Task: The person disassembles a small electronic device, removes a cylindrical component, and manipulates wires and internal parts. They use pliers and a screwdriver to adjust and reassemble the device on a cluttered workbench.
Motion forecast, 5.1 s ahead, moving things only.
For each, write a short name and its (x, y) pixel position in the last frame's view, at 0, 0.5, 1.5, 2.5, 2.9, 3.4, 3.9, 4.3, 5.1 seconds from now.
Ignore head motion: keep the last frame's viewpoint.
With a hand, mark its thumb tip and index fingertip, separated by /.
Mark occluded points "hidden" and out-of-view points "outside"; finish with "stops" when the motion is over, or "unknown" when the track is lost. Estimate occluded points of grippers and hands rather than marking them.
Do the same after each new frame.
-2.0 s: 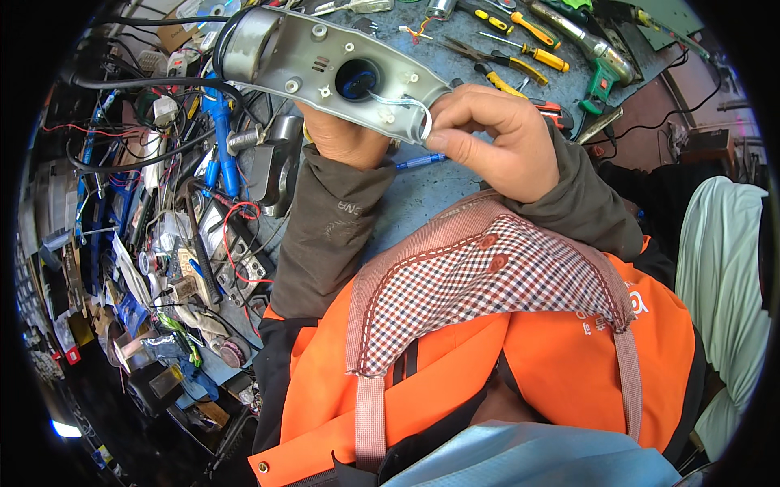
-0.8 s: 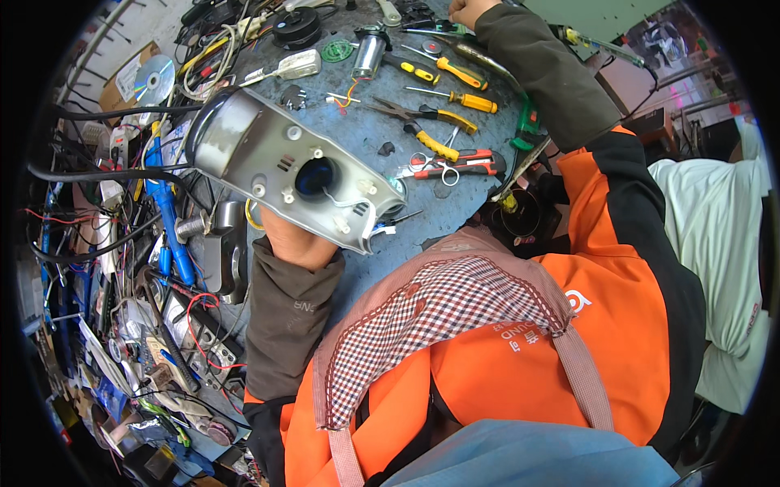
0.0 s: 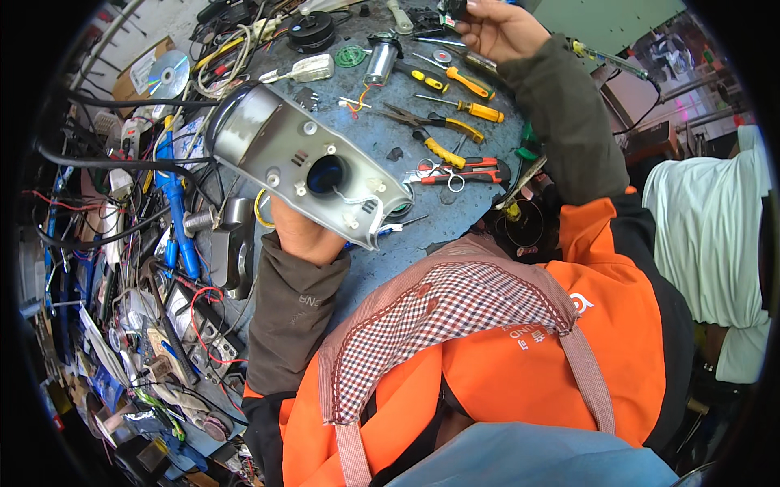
gray plastic device housing: (305, 163) (302, 151) (294, 151) (302, 159) (287, 159) (296, 160) (286, 161) (292, 161) (299, 160)
small round black plastic insert: (452, 10) (350, 174) (320, 183) (324, 171) (313, 169) (320, 170) (313, 170) (317, 170) (321, 170)
small blue screwdriver: (391, 228) (391, 228) (391, 228) (391, 228) (391, 228) (391, 228) (391, 228) (379, 233) (457, 239)
left hand: (301, 174)/(315, 146) (338, 156)/(316, 127) (339, 166)/(310, 127) (278, 162)/(305, 133) (249, 168)/(289, 138) (252, 169)/(297, 138) (246, 168)/(289, 136) (247, 167)/(290, 139) (256, 163)/(301, 132)
right hand: (473, 5)/(463, 6) (388, 175)/(375, 166) (350, 188)/(346, 171) (469, 96)/(460, 89) (473, 134)/(462, 124) (447, 172)/(438, 162) (477, 161)/(467, 149) (424, 231)/(414, 220) (474, 240)/(443, 198)

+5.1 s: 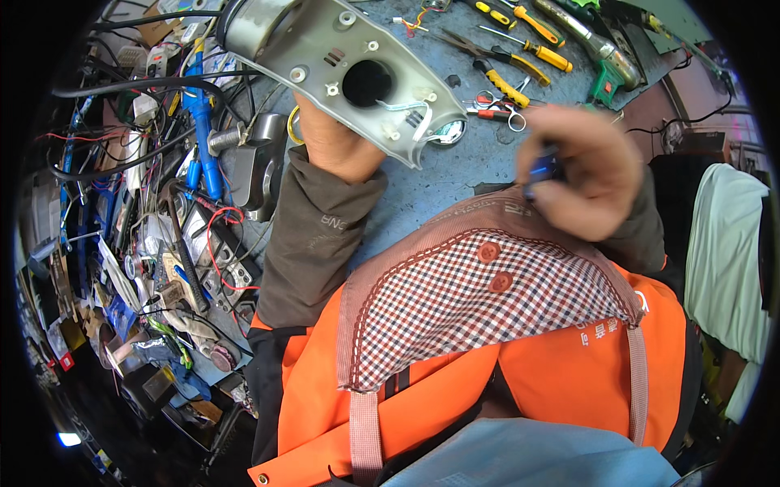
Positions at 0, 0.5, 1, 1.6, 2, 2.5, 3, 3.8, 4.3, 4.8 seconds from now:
gray plastic device housing: (341, 71) (337, 72) (324, 76) (348, 65) (311, 76) (327, 74) (342, 70) (347, 66) stops
small round black plastic insert: (367, 83) (362, 83) (356, 86) (374, 78) (343, 85) (357, 85) (368, 81) stops
small blue screwdriver: (542, 167) (555, 30) (541, 27) stops
yellow-handled needle-nose pliers: (487, 60) (487, 60) (488, 57) (581, 15) (568, 29) (516, 18) (506, 39) (434, 65) (411, 58) (462, 25)
left hand: (290, 72)/(347, 40) (289, 75)/(335, 48) (280, 78)/(333, 47) (373, 92)/(364, 52) (270, 78)/(323, 48) (289, 77)/(335, 53) (320, 72)/(362, 50) (383, 78)/(367, 32) (374, 63)/(380, 11) (409, 85)/(378, 25)
right hand: (539, 183)/(516, 123) (544, 32)/outside (499, 74)/(512, 59) (616, 39)/(599, 21) (575, 33)/(587, 32) outside outside/(503, 2) (473, 35)/outside (428, 65)/(423, 61) (419, 37)/outside

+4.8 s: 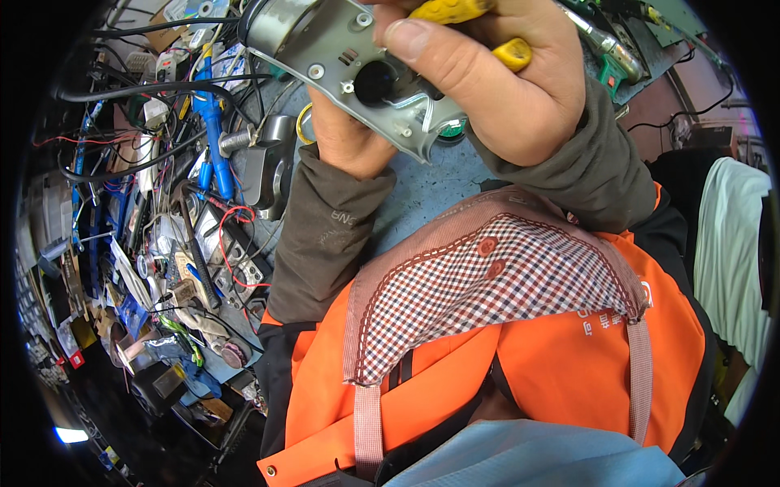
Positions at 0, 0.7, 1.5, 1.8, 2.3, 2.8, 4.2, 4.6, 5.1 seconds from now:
gray plastic device housing: (351, 68) (347, 68) (345, 67) (330, 54) (296, 36) (313, 43) (341, 61) (330, 60) (332, 60)
small round black plastic insert: (375, 83) (373, 84) (371, 84) (366, 80) (359, 76) stops
yellow-handled needle-nose pliers: (448, 27) (395, 35) (443, 47) (426, 96) (370, 44) (370, 10) (494, 59) stops
left hand: (411, 86)/(378, 29) (367, 60)/(381, 28) (422, 84)/(377, 25) (423, 102)/(361, 41) (402, 76)/(338, 26) (315, 42)/(346, 2) (360, 65)/(334, 43) (290, 66)/(332, 38) (335, 74)/(335, 40)
right hand: (412, 39)/outside (406, 55)/outside (396, 86)/(388, 30) (373, 127)/(369, 95) (344, 75)/(319, 38) (351, 27)/outside (509, 66)/(512, 41) (489, 7)/outside (447, 3)/outside

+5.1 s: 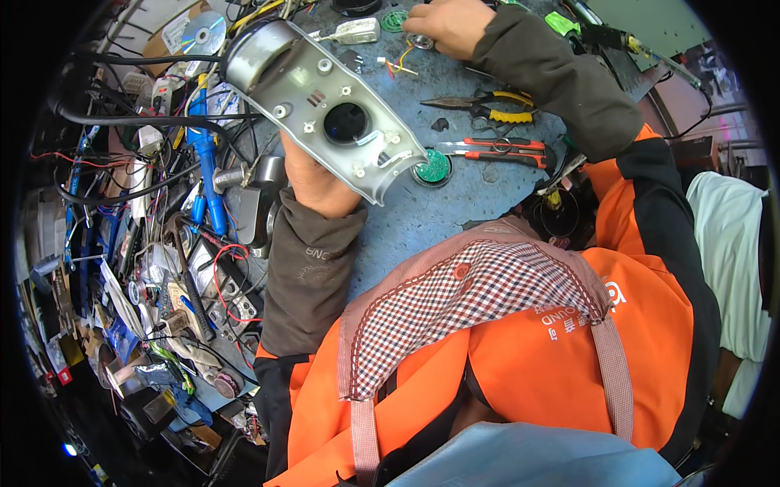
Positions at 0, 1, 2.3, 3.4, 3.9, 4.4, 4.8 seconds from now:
gray plastic device housing: (324, 108) (319, 106) (327, 89) (320, 93) (316, 84) (300, 62) (300, 56)
silver cylindrical motor with black mount and wires: (423, 34) outside (467, 23) (382, 75) (363, 23) outside outside
left hand: (327, 124)/(327, 87) (295, 110)/(330, 87) (390, 121)/(348, 82) (379, 110)/(333, 68) (368, 110)/(330, 55) (364, 107)/(318, 47) (363, 108)/(323, 45)
right hand: (432, 45)/(418, 33) outside outside (393, 39)/(357, 42) (400, 17)/outside outside outside

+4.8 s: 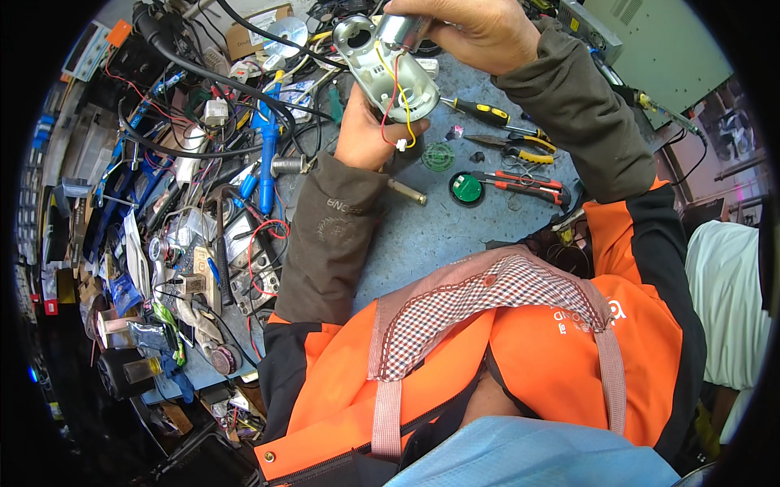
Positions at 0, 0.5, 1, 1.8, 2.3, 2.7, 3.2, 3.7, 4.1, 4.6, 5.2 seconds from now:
gray plastic device housing: (385, 73) (414, 103) (414, 103) (414, 103) (414, 103) (414, 103) (414, 103) (414, 103) (414, 103) (414, 103) (406, 103)
silver cylindrical motor with black mount and wires: (403, 27) (396, 38) outside (347, 11) (363, 32) (371, 42) (386, 58) (393, 67) (391, 70) (395, 67) (405, 75)
left hand: (422, 128)/(400, 71) (398, 20)/outside outside (393, 40)/outside (388, 51)/outside (392, 69)/(386, 12) (406, 85)/(401, 26) (396, 85)/(407, 35) (394, 92)/(406, 38) (396, 90)/(405, 37) (419, 102)/(378, 24)
right hand: (426, 20)/(394, 8) (413, 13)/(375, 6) (423, 122)/(416, 58) (457, 99)/(465, 70) (457, 89)/(452, 66) (454, 84)/(447, 64) (450, 100)/(441, 77) (444, 93)/(440, 75) (444, 86)/(436, 70) (429, 65)/(424, 55) (438, 96)/(401, 38)

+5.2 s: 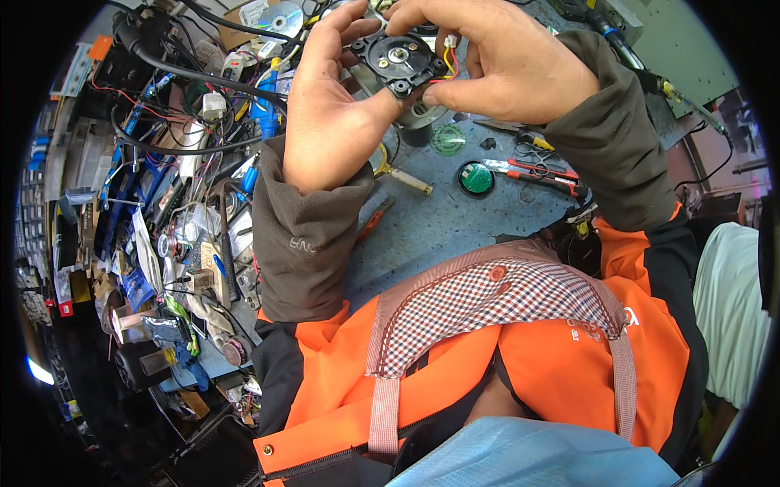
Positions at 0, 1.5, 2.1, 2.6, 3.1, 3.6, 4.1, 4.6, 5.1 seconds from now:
gray plastic device housing: (396, 97) (408, 110) (395, 86) (391, 85) (399, 101) (401, 98) (396, 99) (403, 110) (406, 112)
silver cylindrical motor with black mount and wires: (399, 61) (432, 92) (445, 53) (454, 34) (432, 74) (426, 78) stops
left hand: (417, 90)/(366, 4) (459, 164)/(327, 29) (443, 155)/(332, 30) (443, 152)/(339, 27) (449, 155)/(332, 20) (446, 156)/(332, 21) (432, 153)/(430, 118) (418, 148)/(417, 135) (429, 165)/(440, 124)
right hand: (437, 85)/(389, 20) (472, 115)/(421, 49) (492, 62)/outside (503, 27)/outside (472, 106)/(421, 31) (462, 112)/(411, 41) (461, 109)/(415, 41) stops

